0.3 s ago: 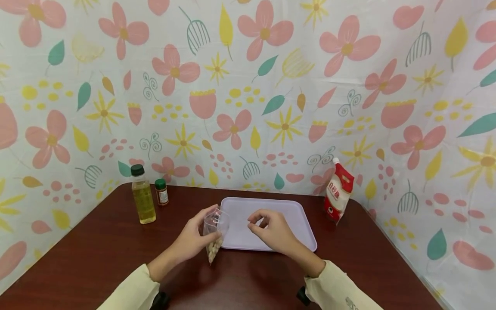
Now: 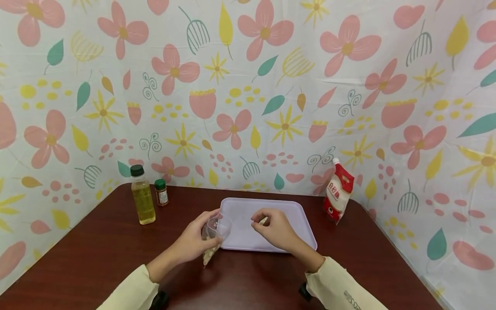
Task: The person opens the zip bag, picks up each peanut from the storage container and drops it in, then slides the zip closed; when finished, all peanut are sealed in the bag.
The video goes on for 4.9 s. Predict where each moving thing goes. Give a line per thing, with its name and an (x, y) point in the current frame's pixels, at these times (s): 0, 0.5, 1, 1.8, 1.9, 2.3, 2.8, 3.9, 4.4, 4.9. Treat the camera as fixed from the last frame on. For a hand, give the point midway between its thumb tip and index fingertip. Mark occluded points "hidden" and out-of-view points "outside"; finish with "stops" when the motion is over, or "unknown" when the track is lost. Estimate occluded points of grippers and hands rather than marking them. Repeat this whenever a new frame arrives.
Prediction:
clear zip bag: (215, 235) (218, 236) (220, 237) (222, 240) stops
peanut in shell: hidden hidden (263, 222) (262, 225) (262, 226) (262, 230) (256, 229) (239, 238) hidden hidden
left hand: (231, 223) (234, 228) (236, 230) (240, 235) stops
right hand: (260, 223) (268, 220) (273, 219) (272, 227) (272, 227) (271, 231) (265, 231) (249, 241) (250, 241) (255, 229)

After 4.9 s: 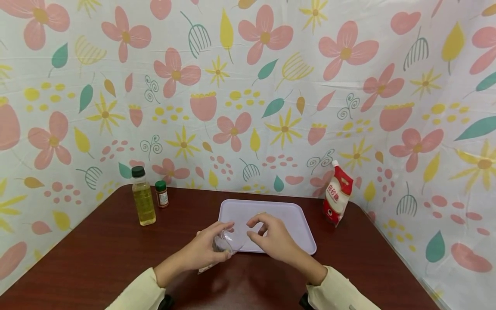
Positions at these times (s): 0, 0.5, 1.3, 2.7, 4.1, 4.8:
peanut in shell: (268, 220) (268, 220) (268, 220) (265, 218) (251, 227) (241, 234)
right hand: (255, 230) (264, 226) (276, 223) (275, 221) (261, 230) (250, 237)

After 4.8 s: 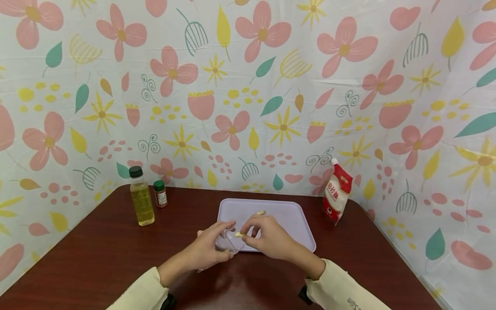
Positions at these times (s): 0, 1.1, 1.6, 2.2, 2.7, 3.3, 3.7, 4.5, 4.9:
peanut in shell: (261, 213) (261, 213) (261, 213) (261, 213) (261, 212) (259, 214) (259, 216) (255, 216) (251, 221)
right hand: (249, 237) (251, 228) (261, 221) (273, 218) (270, 214) (269, 216) (268, 219) (265, 218) (261, 223)

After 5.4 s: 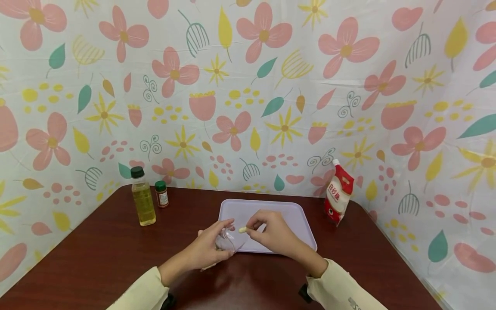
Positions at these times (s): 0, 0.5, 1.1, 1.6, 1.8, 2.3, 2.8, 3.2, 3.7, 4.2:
left hand: (242, 235) (242, 237) (239, 228) (237, 220) (238, 217) (242, 220) (245, 227) (245, 230) (244, 233) (242, 233)
right hand: (254, 232) (248, 236) (250, 234) (255, 229) (259, 232) (256, 233) (248, 243) (245, 248) (250, 247) (258, 246)

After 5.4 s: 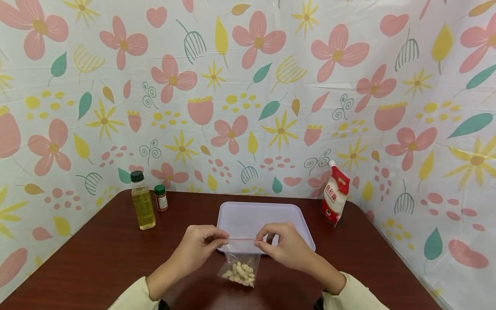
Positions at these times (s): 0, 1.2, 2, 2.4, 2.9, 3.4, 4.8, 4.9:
left hand: (237, 242) (240, 229) (244, 247) (245, 239) (242, 239) (244, 238) (247, 241) (246, 241)
right hand: (263, 244) (267, 237) (268, 238) (268, 238) (268, 239) (261, 234) (248, 242) (249, 243)

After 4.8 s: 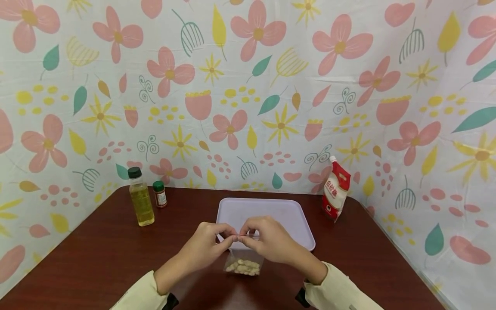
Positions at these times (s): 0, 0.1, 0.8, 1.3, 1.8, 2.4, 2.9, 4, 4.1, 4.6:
clear zip bag: (244, 257) (244, 256) (242, 255) (244, 256) (242, 258) (243, 257) (244, 257) (232, 253) (231, 253) (222, 245)
left hand: (246, 238) (245, 239) (246, 238) (247, 238) (242, 239) (241, 239) (240, 239) (230, 236) (228, 235) (216, 227)
right hand: (247, 240) (248, 240) (250, 240) (250, 239) (252, 240) (262, 240) (269, 240) (262, 238) (260, 237) (248, 229)

